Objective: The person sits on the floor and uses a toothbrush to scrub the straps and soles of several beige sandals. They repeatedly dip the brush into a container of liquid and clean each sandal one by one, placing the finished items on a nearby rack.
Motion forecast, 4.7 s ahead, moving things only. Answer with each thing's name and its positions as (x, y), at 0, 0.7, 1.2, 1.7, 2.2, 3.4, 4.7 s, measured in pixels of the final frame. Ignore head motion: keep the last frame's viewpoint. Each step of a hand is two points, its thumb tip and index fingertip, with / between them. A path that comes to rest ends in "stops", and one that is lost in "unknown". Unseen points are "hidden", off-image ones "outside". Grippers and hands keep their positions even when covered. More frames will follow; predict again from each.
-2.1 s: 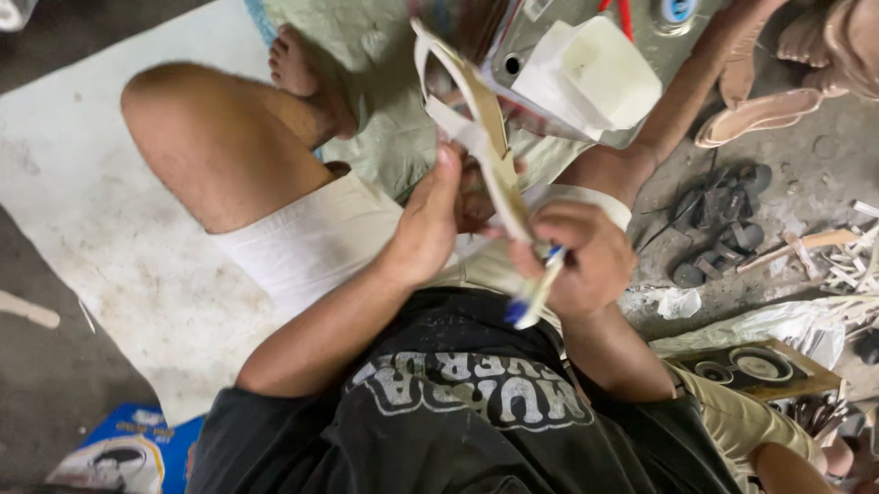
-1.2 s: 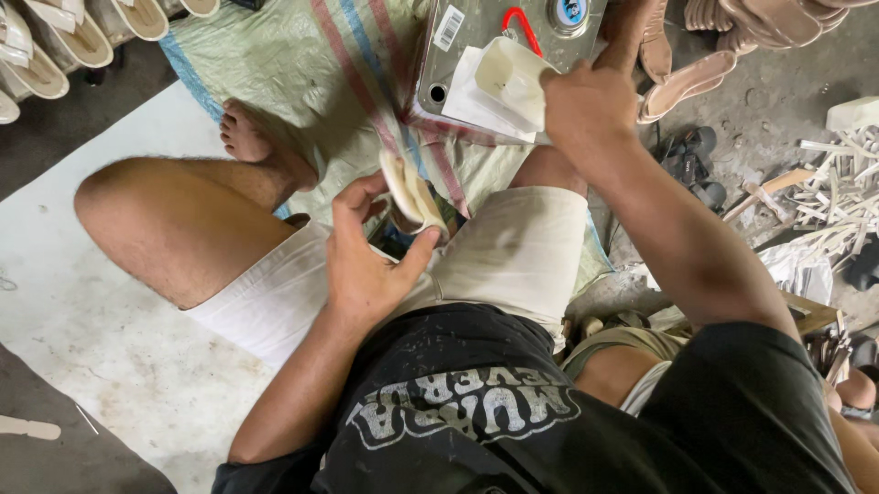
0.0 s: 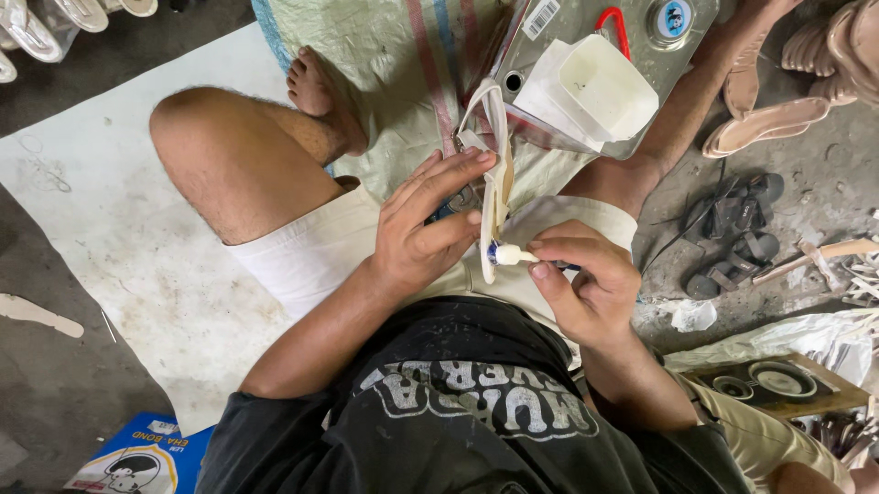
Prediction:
white and blue toothbrush: (547, 259) (584, 186) (574, 206) (566, 220) (546, 244) (574, 215) (527, 250)
beige sandal with cream straps: (496, 185) (506, 231) (494, 240) (485, 248) (486, 245) (480, 203) (476, 191)
left hand: (493, 222)/(470, 213) (486, 255)/(514, 180) (476, 243)/(508, 174) (469, 238)/(507, 177) (462, 230)/(501, 177) (451, 179)/(474, 200) (449, 174)/(474, 195)
right hand: (536, 263)/(540, 249) (581, 195)/(594, 175) (569, 208)/(578, 196) (573, 215)/(580, 210) (551, 242)/(559, 232) (574, 213)/(576, 196) (522, 251)/(529, 243)

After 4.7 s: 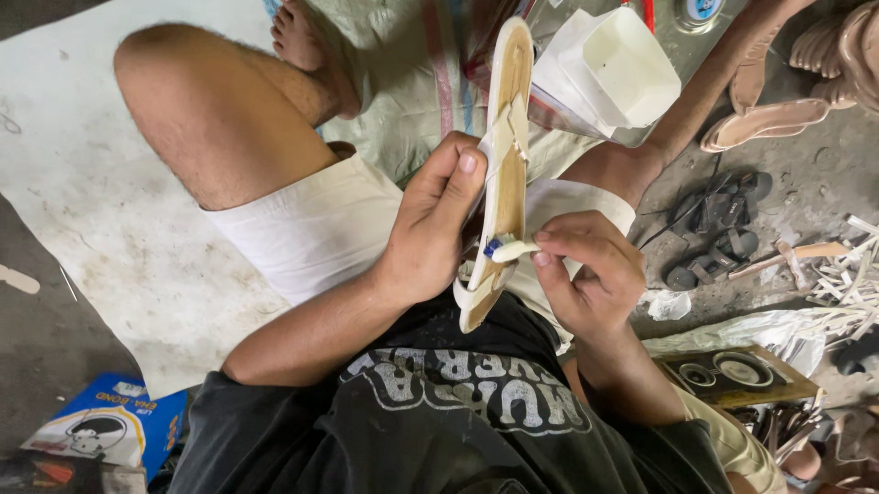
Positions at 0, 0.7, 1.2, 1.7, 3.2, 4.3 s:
white and blue toothbrush: (543, 246) (526, 270) (564, 135) (619, 39) (567, 215) outside
beige sandal with cream straps: (500, 178) (487, 165) (478, 140) (452, 153) (431, 211) (411, 180)
left hand: (473, 157)/(496, 182) (453, 138)/(483, 158) (425, 143)/(462, 112) (445, 220)/(431, 144) (361, 301)/(339, 155) (364, 274)/(306, 143)
right hand: (537, 245)/(547, 239) (527, 266)/(534, 259) (534, 188)/(529, 149) (584, 113)/(556, 84) (588, 226)/(577, 185) outside

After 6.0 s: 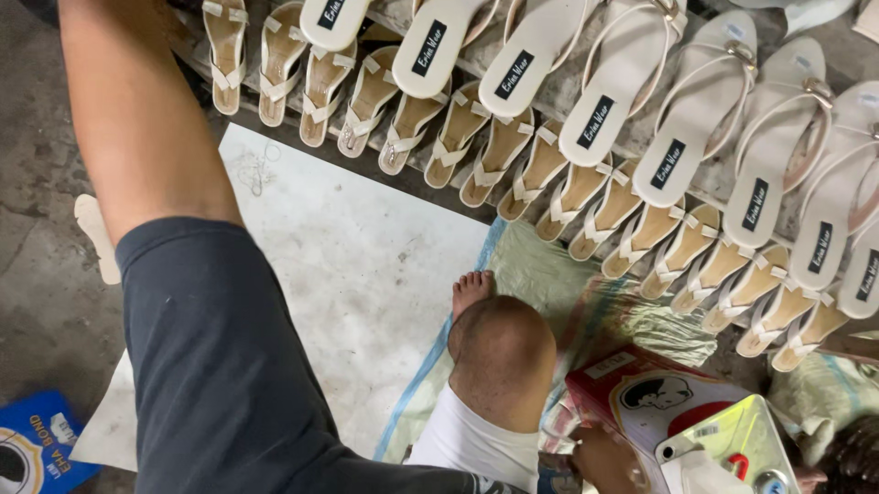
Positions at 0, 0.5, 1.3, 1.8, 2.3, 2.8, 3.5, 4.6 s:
white and blue toothbrush: hidden (634, 394) outside outside (738, 462) outside outside outside
beige sandal with cream straps: hidden hidden (714, 435) outside (649, 482) outside outside outside
right hand: (581, 456)/(576, 449) (641, 421)/(641, 412) outside outside (732, 475)/(733, 460) outside outside outside

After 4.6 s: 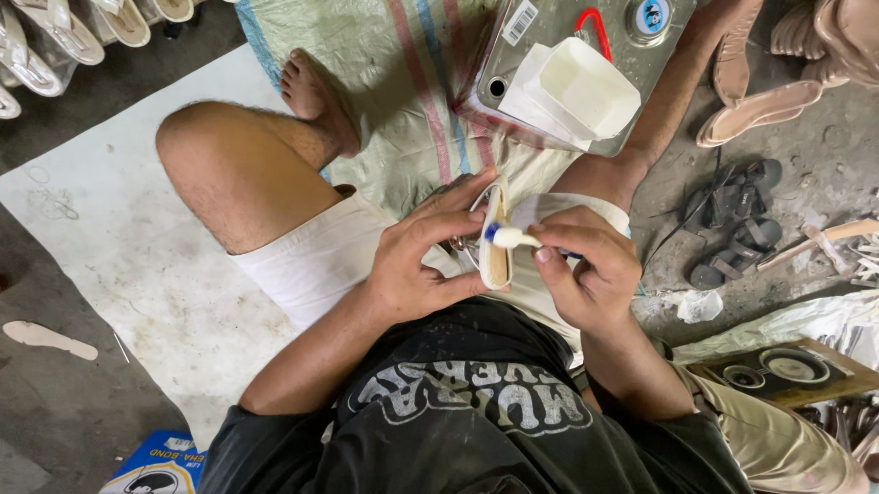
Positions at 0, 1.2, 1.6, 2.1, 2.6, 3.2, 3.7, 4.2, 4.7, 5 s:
white and blue toothbrush: (541, 244) (559, 256) (646, 228) (645, 102) (560, 231) (551, 216) (553, 233) (548, 243) (550, 196) (532, 253)
beige sandal with cream straps: (493, 240) (506, 289) (474, 251) (462, 254) (489, 261) (491, 264) (492, 255) (491, 256) (498, 269) (443, 198)
left hand: (498, 283)/(483, 218) (491, 322)/(507, 207) (440, 214)/(475, 162) (429, 196)/(461, 175) (467, 229)/(481, 177) (476, 247)/(486, 183) (473, 235)/(470, 167) (458, 227)/(465, 168) (454, 241)/(484, 192) (383, 173)/(420, 139)
right hand: (541, 245)/(545, 235) (568, 242)/(566, 233) (636, 215)/(629, 199) (639, 112)/(631, 103) (567, 230)/(566, 217) (562, 220)/(563, 211) (560, 233)/(562, 226) (548, 239)/(552, 233) (557, 208)/(555, 195) (526, 264)/(525, 234)

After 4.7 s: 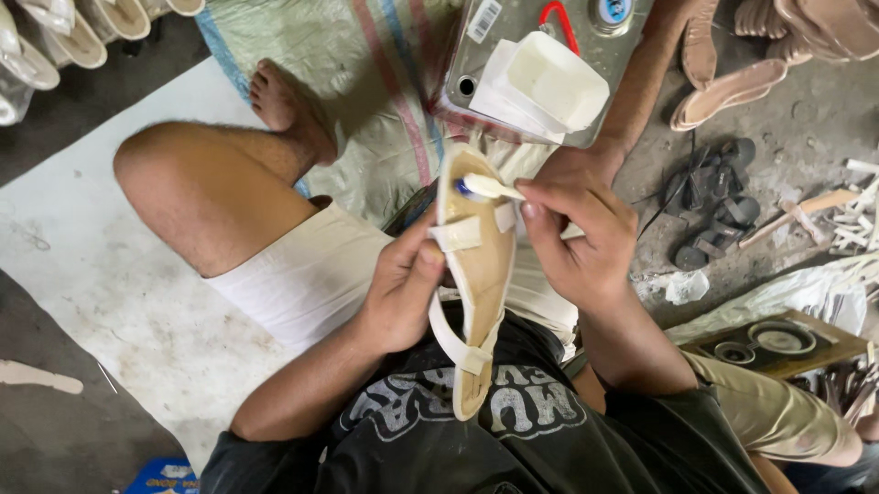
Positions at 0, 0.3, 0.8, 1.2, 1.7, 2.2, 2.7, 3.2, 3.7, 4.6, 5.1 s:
white and blue toothbrush: (522, 196) (509, 254) (516, 236) (601, 102) (622, 108) (545, 191) (537, 188) (515, 219) (511, 223) (508, 230) (497, 255)
beige sandal with cream straps: (475, 274) (416, 206) (404, 143) (399, 157) (418, 159) (466, 183) (477, 182) (462, 163) (445, 157) (431, 155) (391, 148)
left hand: (428, 250)/(456, 197) (350, 185)/(388, 147) (397, 214)/(404, 143) (363, 184)/(432, 175) (373, 171)/(440, 177) (425, 210)/(465, 219) (440, 223)/(476, 198) (433, 220)/(464, 179) (421, 223)/(448, 174) (415, 220)/(435, 163) (396, 231)/(397, 153)
right hand: (530, 208)/(526, 195) (504, 266)/(501, 236) (477, 260)/(473, 229) (591, 109)/(588, 94) (625, 124)/(618, 108) (552, 192)/(551, 177) (537, 186)/(542, 177) (514, 217)/(518, 212) (511, 229)/(517, 219) (512, 233)/(514, 222) (499, 257)/(500, 245)

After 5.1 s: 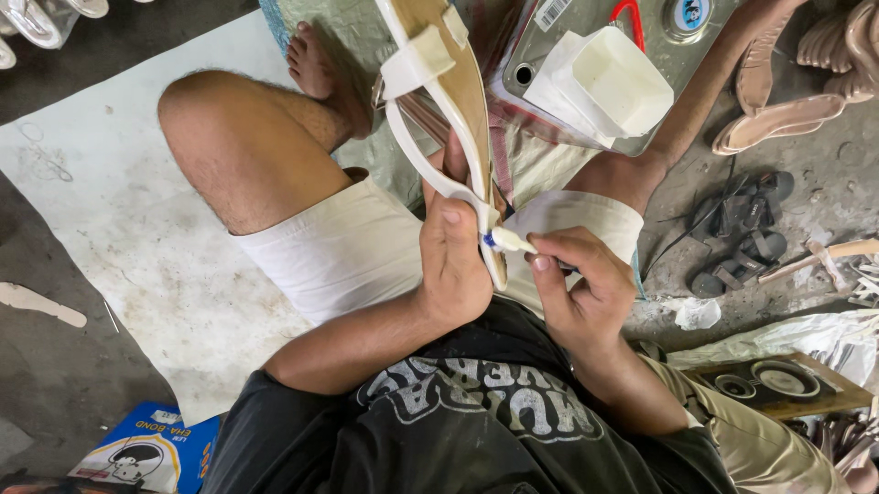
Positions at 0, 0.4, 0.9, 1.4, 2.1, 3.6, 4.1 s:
white and blue toothbrush: (536, 250) (535, 240) (527, 297) (644, 173) (682, 115) (561, 251) (577, 228)
beige sandal with cream straps: (450, 123) (452, 125) (466, 135) (537, 161) (495, 182) (522, 211) (533, 226)
left hand: (446, 211)/(450, 130) (442, 206)/(455, 126) (436, 160)/(476, 137) (525, 201)/(513, 155) (508, 209)/(464, 158) (515, 241)/(501, 188) (523, 276)/(521, 195)
right hand: (537, 252)/(541, 241) (540, 242)/(542, 235) (507, 259)/(542, 242) (619, 187)/(630, 173) (661, 122)/(662, 113) (564, 253)/(565, 241) (578, 231)/(583, 220)

